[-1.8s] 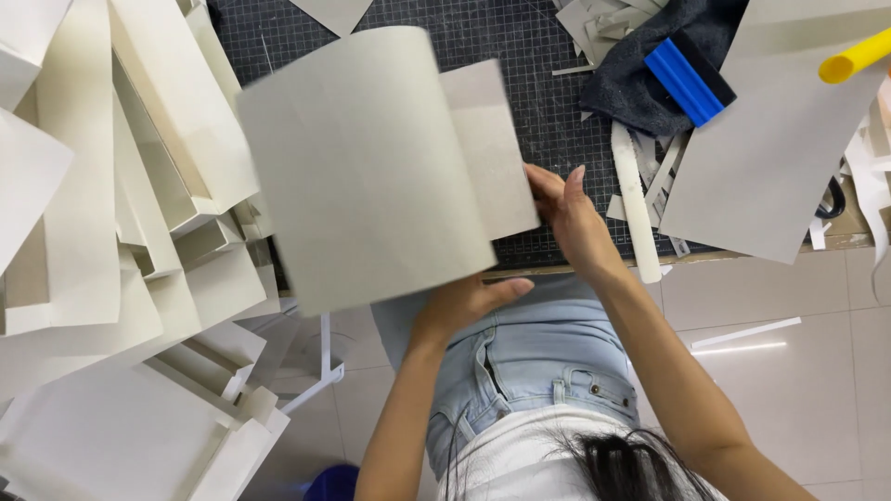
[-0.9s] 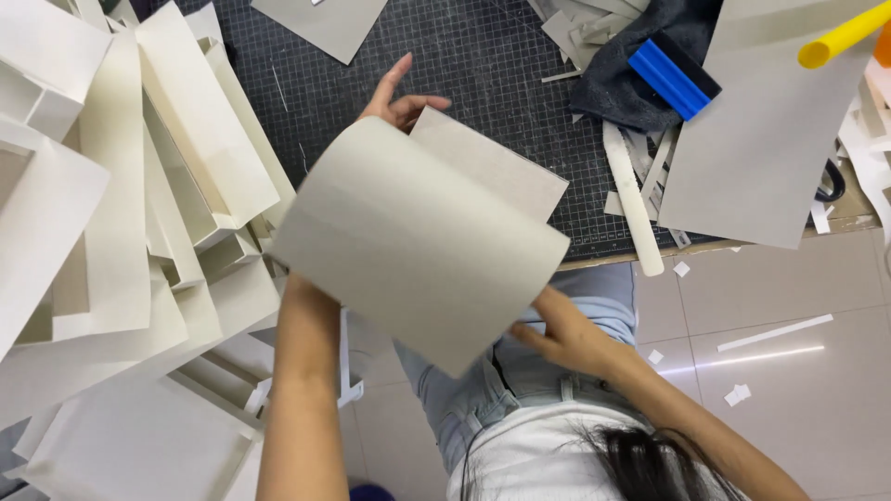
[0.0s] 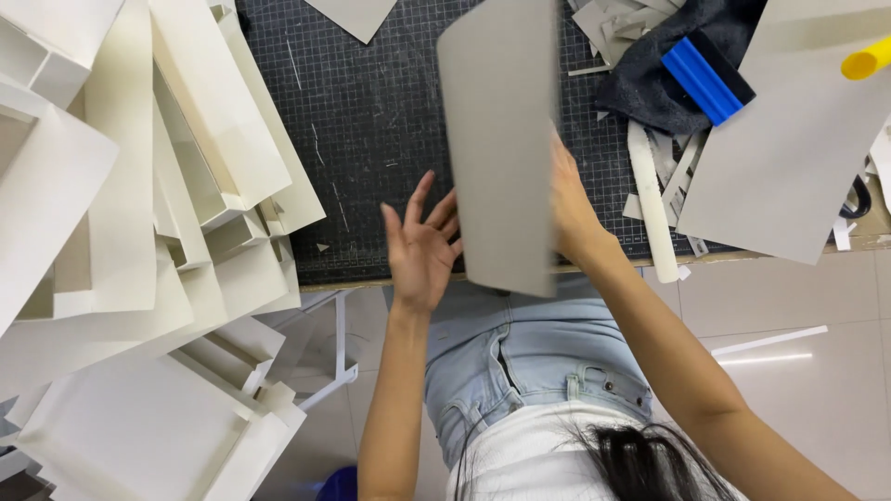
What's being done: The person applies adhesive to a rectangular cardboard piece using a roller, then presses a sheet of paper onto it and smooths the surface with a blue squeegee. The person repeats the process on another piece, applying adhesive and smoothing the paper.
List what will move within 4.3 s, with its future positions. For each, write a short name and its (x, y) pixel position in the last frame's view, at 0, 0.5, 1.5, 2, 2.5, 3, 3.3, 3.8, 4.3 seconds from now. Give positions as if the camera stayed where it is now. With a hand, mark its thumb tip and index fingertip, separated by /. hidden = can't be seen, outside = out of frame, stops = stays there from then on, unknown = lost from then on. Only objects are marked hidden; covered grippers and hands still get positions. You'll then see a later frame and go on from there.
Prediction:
cardboard box with grey paper sheet attached: (501, 150) (436, 169) (450, 165) (440, 165) (436, 168) (452, 162) (458, 159) (447, 157) (447, 155)
left hand: (380, 210)/(431, 174) (440, 255)/(464, 224) (495, 263)/(495, 266) (494, 257)/(498, 264) (496, 261)/(501, 265) (512, 259)/(519, 253) (508, 299)/(503, 252) (678, 103)/(635, 51) (655, 76)/(649, 76)
right hand: (507, 169)/(507, 125) (546, 117)/(531, 97) (535, 108)/(532, 93) (496, 120)/(538, 72) (459, 134)/(496, 75) (470, 135)/(479, 74) (476, 142)/(470, 79) (440, 142)/(471, 79) (435, 147)/(464, 80)

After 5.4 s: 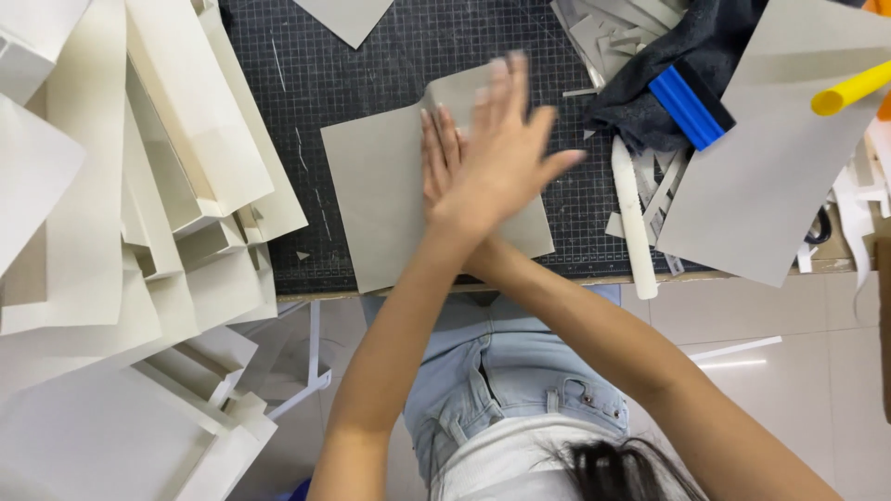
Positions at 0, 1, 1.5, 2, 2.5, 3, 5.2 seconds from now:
cardboard box with grey paper sheet attached: (432, 184) (454, 163) (456, 169) (462, 175) (462, 168) stops
blue squeegee with black edge: (692, 104) (686, 83) (502, 104) (492, 79) (508, 121) (518, 202) (541, 68)
left hand: (586, 150)/(551, 119) (459, 129)/(444, 88) (474, 141)/(453, 100) (474, 142)/(456, 102) (474, 143)/(457, 103) (472, 147)/(459, 107) (475, 140)/(462, 104)
right hand: (425, 184)/(421, 130) (675, 101)/(672, 74) (480, 104)/(487, 92) (472, 86)/(475, 68) (480, 111)/(488, 91) (502, 189)/(500, 179) (522, 64)/(525, 62)

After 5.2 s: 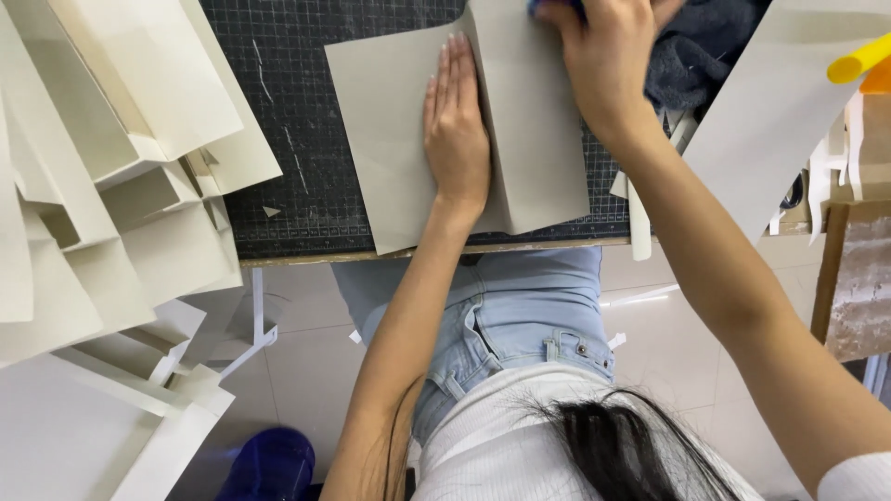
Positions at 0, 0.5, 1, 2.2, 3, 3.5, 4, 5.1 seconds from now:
cardboard box with grey paper sheet attached: (466, 128) (471, 120) (463, 133) (542, 169) (540, 165) (538, 162) (546, 158) (543, 153)
blue squeegee with black edge: (554, 7) (564, 49) (586, 241) (524, 59) (486, 73) (484, 69) (472, 121) (470, 34)
left hand: (475, 91)/(464, 45) (472, 89)/(465, 36) (506, 130)/(509, 28) (518, 157)/(443, 94) (515, 154)/(428, 98) (512, 150)/(426, 96) (504, 147)/(429, 95) (509, 144)/(433, 86)
right hand: outside (545, 51)/(564, 23) (547, 251)/(604, 184) (513, 65)/(510, 26) (482, 82)/(475, 43) (477, 77)/(465, 35) (472, 133)/(456, 101) (467, 37)/(458, 8)

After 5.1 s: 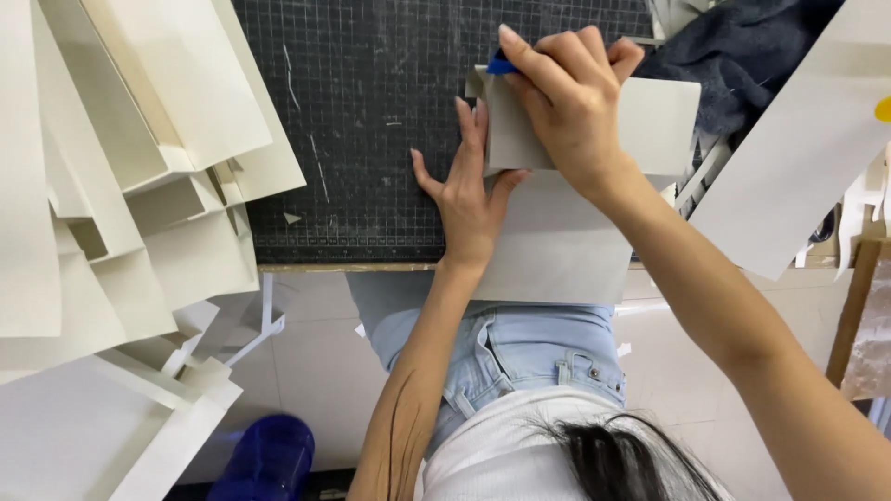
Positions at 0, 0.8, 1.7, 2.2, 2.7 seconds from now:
cardboard box with grey paper sheet attached: (571, 184) (586, 189) (548, 160) (552, 158) (559, 148)
blue squeegee with black edge: (507, 63) (847, 73) (473, 127) (474, 163) (471, 162)
left hand: (536, 171)/(464, 111) (548, 192)/(491, 91) (508, 220)/(409, 209) (522, 224)/(422, 209) (527, 221)/(421, 203)
right hand: (503, 63)/(498, 37) (835, 75)/(888, 23) (483, 139)/(470, 102) (468, 167)/(461, 140) (472, 166)/(462, 137)

